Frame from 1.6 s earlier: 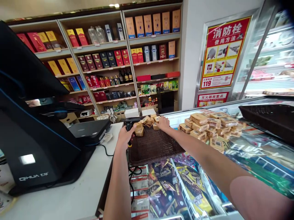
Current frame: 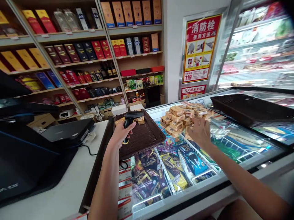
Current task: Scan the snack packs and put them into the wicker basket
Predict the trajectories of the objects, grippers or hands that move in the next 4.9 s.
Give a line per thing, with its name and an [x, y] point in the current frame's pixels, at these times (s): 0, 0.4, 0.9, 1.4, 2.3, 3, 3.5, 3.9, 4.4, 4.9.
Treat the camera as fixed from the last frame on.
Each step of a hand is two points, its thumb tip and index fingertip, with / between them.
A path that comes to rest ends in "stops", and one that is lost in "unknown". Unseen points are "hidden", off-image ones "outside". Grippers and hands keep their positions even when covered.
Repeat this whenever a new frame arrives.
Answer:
black handheld barcode scanner: [131, 119] [103, 124] [100, 123] [165, 118] [133, 112] [112, 120] [155, 113] [171, 113] [135, 110] [110, 117]
tan snack pack: [187, 126] [199, 130] stops
tan snack pack: hidden [119, 126] [121, 127] [184, 120] [210, 128] stops
tan snack pack: hidden hidden hidden [132, 124] hidden [124, 127] [175, 113] [212, 111] [220, 116] [205, 124]
left hand: [138, 123]/[132, 126] [110, 125]/[106, 129] [108, 125]/[104, 129] [172, 126]/[163, 127] [140, 118]/[133, 122] [119, 122]/[114, 127] [161, 120]/[154, 120] [177, 120]/[168, 120] [142, 116]/[135, 119] [117, 120]/[114, 125]
right hand: [188, 126]/[191, 121] [127, 127]/[130, 119] [121, 130]/[122, 122] [180, 128]/[186, 112] [188, 123]/[192, 112] [123, 131]/[128, 125] [167, 121]/[169, 111] [198, 119]/[203, 109] [210, 115]/[215, 113] [132, 120]/[132, 115]

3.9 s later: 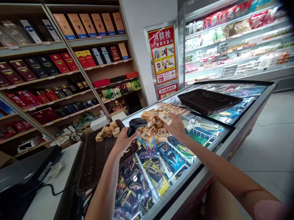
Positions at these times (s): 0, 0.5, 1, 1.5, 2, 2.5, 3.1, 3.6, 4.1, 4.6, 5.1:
black handheld barcode scanner: [136, 126] [95, 133] [66, 148] [68, 148] [126, 134] [133, 132] [82, 142] [68, 148] [82, 140] [131, 138] [125, 137]
tan snack pack: [165, 119] [179, 118] [161, 133] [161, 133] hidden hidden hidden hidden hidden hidden hidden
tan snack pack: hidden hidden [103, 136] [109, 137] [148, 131] [172, 122] [190, 128] stops
tan snack pack: hidden hidden hidden hidden hidden hidden [108, 137] [106, 136] [109, 137] [151, 131] [154, 148]
left hand: [141, 132]/[135, 134] [103, 138]/[99, 142] [75, 149]/[74, 155] [78, 149]/[77, 153] [130, 141]/[126, 142] [138, 139]/[132, 141] [92, 144]/[88, 150] [77, 149]/[77, 154] [90, 144]/[88, 149] [134, 147]/[130, 147] [130, 146]/[125, 147]
right hand: [165, 123]/[169, 113] [176, 116]/[180, 113] [106, 138]/[105, 132] [112, 143]/[110, 134] [146, 135]/[146, 125] [173, 127]/[177, 119] [157, 133]/[159, 128] [112, 141]/[116, 133] [117, 140]/[117, 129] [154, 135]/[153, 124] [157, 150]/[155, 141]

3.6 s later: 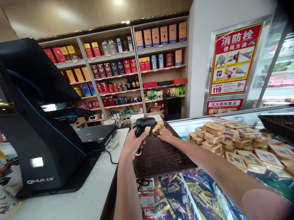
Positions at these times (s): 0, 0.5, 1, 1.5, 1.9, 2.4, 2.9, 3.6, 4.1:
black handheld barcode scanner: [142, 126] [155, 124] [210, 141] [204, 138] [152, 128] [134, 128] [147, 127] [211, 145] [197, 137]
tan snack pack: [158, 129] [170, 131] [246, 145] [228, 169] [210, 151] hidden hidden hidden hidden
tan snack pack: hidden hidden [158, 128] [158, 128] [158, 128] [151, 130] [162, 128] [244, 151] [276, 171]
left hand: [150, 130]/[145, 134] [163, 130]/[156, 133] [221, 155]/[204, 152] [217, 152]/[198, 149] [161, 132]/[153, 135] [143, 132]/[138, 136] [156, 131]/[150, 135] [224, 162]/[208, 154] [208, 152]/[193, 148]
right hand: [159, 136]/[163, 130] [171, 137]/[172, 126] [235, 152]/[243, 136] [229, 174]/[227, 160] [208, 156]/[206, 150] [151, 136]/[150, 127] [162, 135]/[162, 126] [232, 155]/[244, 146] [262, 172]/[276, 167]

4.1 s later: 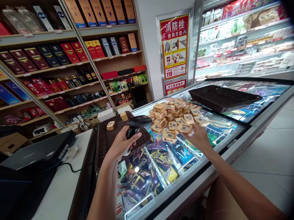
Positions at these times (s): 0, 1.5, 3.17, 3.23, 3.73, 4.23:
black handheld barcode scanner: [137, 124] [75, 136] [119, 124] [111, 124] [90, 129] [90, 129]
tan snack pack: [111, 125] [112, 134] [193, 128] [182, 133] hidden hidden
left hand: [142, 133]/[136, 134] [85, 137]/[84, 141] [125, 131]/[120, 134] [119, 130]/[114, 134] [97, 131]/[96, 137] [98, 131]/[96, 138]
right hand: [182, 132]/[188, 126] [111, 141]/[113, 130] [185, 128]/[196, 120] [177, 127]/[186, 118] [120, 123]/[119, 116] [123, 121]/[121, 114]

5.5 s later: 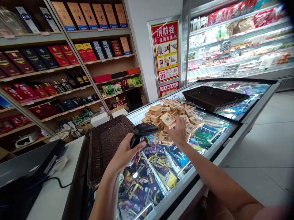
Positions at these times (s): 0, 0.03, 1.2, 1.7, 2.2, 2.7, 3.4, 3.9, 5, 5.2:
black handheld barcode scanner: [142, 133] [142, 133] [160, 123] [168, 118] [176, 113] [173, 114] [179, 93] [175, 101] [164, 107] [164, 108]
dark brown wicker basket: [109, 145] [109, 145] [109, 145] [115, 145] [116, 144] [116, 145] [115, 145] [117, 143] stops
tan snack pack: hidden hidden hidden hidden hidden hidden [160, 107] [157, 107] [134, 117] [134, 117]
left hand: [147, 141]/[141, 142] [147, 141]/[141, 142] [153, 141]/[149, 126] [148, 150]/[144, 149] [145, 152]/[143, 150] [148, 150]/[143, 150] [148, 151]/[143, 150] [159, 112]/[148, 108] [123, 118]/[132, 116] [124, 118]/[133, 116]
right hand: [168, 126]/[172, 116] [170, 124]/[175, 115] [154, 131]/[151, 126] [166, 121]/[161, 123] [176, 112]/[170, 117] [171, 120]/[166, 119] [172, 99]/[169, 99] [168, 104]/[176, 107] [157, 111]/[165, 116] [157, 113]/[166, 117]

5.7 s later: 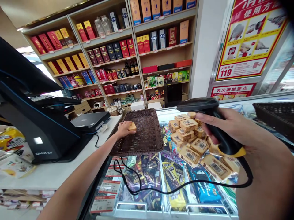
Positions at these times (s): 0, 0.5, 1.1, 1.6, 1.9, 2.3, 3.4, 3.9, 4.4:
black handheld barcode scanner: [209, 116] [222, 112] [222, 116] [188, 121] [188, 123] [158, 129] [217, 104] [215, 104] [186, 114]
tan snack pack: [131, 127] [135, 119] stops
tan snack pack: [189, 125] [189, 125] [193, 122] [157, 118] [155, 120] [135, 124] [130, 129] stops
tan snack pack: hidden hidden hidden hidden hidden hidden hidden [181, 115] [159, 114]
left hand: [137, 132]/[134, 123] [154, 116]/[154, 113] [194, 129]/[186, 119] [158, 124]/[154, 115] [156, 125]/[152, 116] [139, 129]/[134, 122] [191, 116]/[176, 110] [186, 118]/[177, 114] [162, 120]/[155, 113]
right hand: [196, 117]/[204, 126] [205, 114]/[215, 125] [210, 119]/[220, 129] [176, 122]/[188, 130] [176, 125]/[187, 131] [151, 132]/[159, 137] [202, 106]/[208, 112] [200, 107]/[207, 113] [175, 115]/[185, 125]

